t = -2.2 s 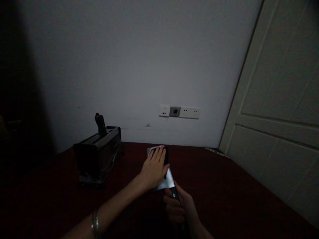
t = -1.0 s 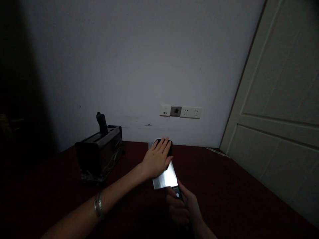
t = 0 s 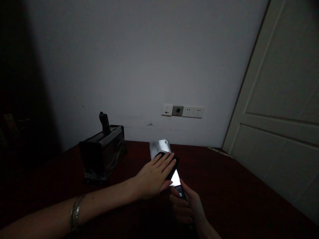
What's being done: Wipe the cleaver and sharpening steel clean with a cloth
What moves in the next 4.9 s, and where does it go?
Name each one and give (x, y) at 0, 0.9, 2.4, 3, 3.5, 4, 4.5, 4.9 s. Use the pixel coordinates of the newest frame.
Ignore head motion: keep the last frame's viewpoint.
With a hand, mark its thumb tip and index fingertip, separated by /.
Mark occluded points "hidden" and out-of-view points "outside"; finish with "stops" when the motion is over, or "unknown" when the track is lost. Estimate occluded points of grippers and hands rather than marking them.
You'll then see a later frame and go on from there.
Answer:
steel cleaver with black handle: (168, 177) (169, 176) (166, 178) (163, 167) (161, 171) (159, 168) (164, 168) (164, 169)
folded black and white cloth: (167, 165) (164, 152) (170, 165) (165, 147) (163, 150) (155, 141) (158, 154) (159, 155)
left hand: (172, 184)/(177, 162) (172, 164)/(173, 148) (179, 179)/(182, 158) (174, 155)/(174, 144) (172, 154)/(170, 143) (161, 144)/(160, 135) (165, 163)/(166, 149) unknown
right hand: (180, 180)/(178, 194) (179, 180)/(178, 193) (178, 184)/(177, 200) (170, 168)/(167, 177) (168, 172)/(165, 182) (168, 173)/(165, 184) (172, 172)/(170, 181) (171, 173)/(168, 183)

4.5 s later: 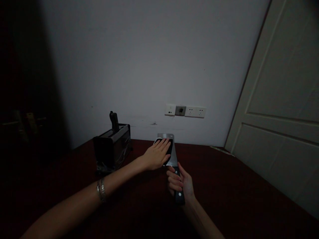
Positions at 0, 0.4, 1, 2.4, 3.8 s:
steel cleaver with black handle: (170, 160) (169, 161) (167, 163) (167, 157) (164, 151)
folded black and white cloth: (163, 149) (165, 149) (167, 151) (145, 152) (143, 177)
right hand: (177, 163)/(175, 172) (176, 164)/(174, 173) (174, 165)/(171, 175) (175, 162)/(173, 172) (159, 161)/(158, 166)

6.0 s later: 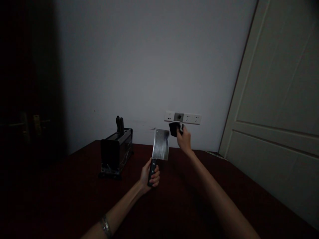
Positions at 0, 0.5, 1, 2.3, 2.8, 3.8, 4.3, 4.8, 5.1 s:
steel cleaver with black handle: (159, 152) (161, 149) (164, 148) (165, 150) (163, 150) (168, 154) (168, 155) (167, 154) (167, 150)
folded black and white cloth: (176, 129) (157, 157) (161, 156) (164, 151) (167, 149) (176, 135) (176, 140) (175, 143) (170, 160)
left hand: (152, 158)/(155, 171) (153, 160)/(156, 173) (154, 160)/(158, 175) stops
right hand: (177, 131)/(176, 125) (160, 164)/(150, 154) (162, 164)/(153, 152) (164, 158)/(156, 145) (167, 158)/(160, 144) (175, 145)/(169, 133) (176, 151)/(168, 139) (177, 155)/(169, 143) (174, 170)/(164, 157)

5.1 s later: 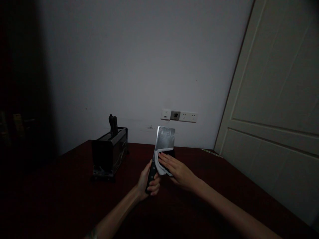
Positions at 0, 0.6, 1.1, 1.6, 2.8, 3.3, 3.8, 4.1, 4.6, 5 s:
steel cleaver with black handle: (162, 151) (163, 156) (164, 155) (164, 154) (164, 154) (167, 157) (164, 156) (159, 149) stops
folded black and white cloth: (165, 161) (170, 144) (164, 149) (163, 148) (161, 154) (169, 133) (173, 135) (165, 160) (168, 157) (168, 158)
left hand: (152, 161)/(154, 179) (153, 162)/(157, 180) (154, 163)/(157, 181) (153, 162)/(156, 181) (152, 164)/(157, 181) (155, 165)/(159, 183) (153, 163)/(157, 181) (148, 160)/(153, 177) stops
right hand: (170, 171)/(159, 158) (170, 155)/(162, 144) (165, 159)/(156, 149) (163, 158)/(155, 146) (161, 165)/(153, 152) (166, 139)/(162, 129) (170, 144)/(167, 133) (165, 171)/(157, 156) (169, 170)/(160, 156) (172, 169)/(162, 156)

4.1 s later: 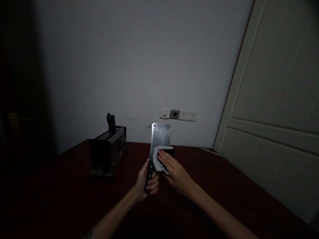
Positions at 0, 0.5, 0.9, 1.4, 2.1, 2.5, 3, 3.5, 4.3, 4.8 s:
steel cleaver with black handle: (158, 148) (158, 149) (159, 150) (163, 152) (166, 156) (163, 151) (162, 151) (163, 150) (165, 150) (163, 147)
folded black and white cloth: (164, 159) (167, 156) (167, 157) (162, 156) (168, 136) (165, 162) (165, 163) (168, 160) (164, 156) (179, 153)
left hand: (147, 159)/(152, 177) (148, 159)/(152, 177) (150, 159)/(153, 177) (153, 163)/(157, 182) (155, 163)/(158, 182) (152, 162)/(156, 181) (151, 162)/(155, 180) (152, 161)/(156, 181) (153, 162)/(156, 180) (153, 162)/(160, 173)
right hand: (164, 170)/(157, 156) (168, 169)/(159, 155) (171, 168)/(161, 156) (166, 164)/(155, 152) (167, 147)/(160, 135) (167, 171)/(158, 157) (168, 174)/(159, 161) (168, 176)/(160, 163) (166, 167)/(159, 157) (185, 150)/(186, 159)

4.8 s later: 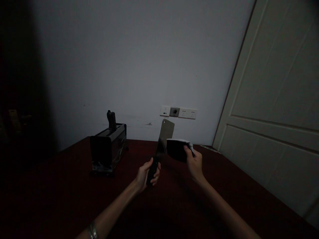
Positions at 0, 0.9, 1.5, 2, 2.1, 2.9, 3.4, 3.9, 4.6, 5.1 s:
steel cleaver with black handle: (162, 144) (155, 148) (159, 151) (157, 151) (157, 151) (156, 149) (156, 148) (156, 149) (156, 148) (161, 149)
folded black and white cloth: (179, 149) (183, 148) (166, 144) (165, 149) (164, 149) (162, 147) (162, 148) (168, 145) (176, 162) (167, 175)
left hand: (153, 158)/(160, 168) (163, 165)/(158, 167) (166, 169)/(163, 172) (166, 168)/(162, 171) stops
right hand: (185, 146)/(186, 155) (188, 149)/(185, 153) (165, 153)/(158, 142) (163, 160)/(157, 152) (163, 161)/(157, 153) (160, 161)/(155, 153) (161, 162)/(156, 154) (163, 152)/(162, 146) (174, 158)/(173, 156) (166, 174)/(163, 170)

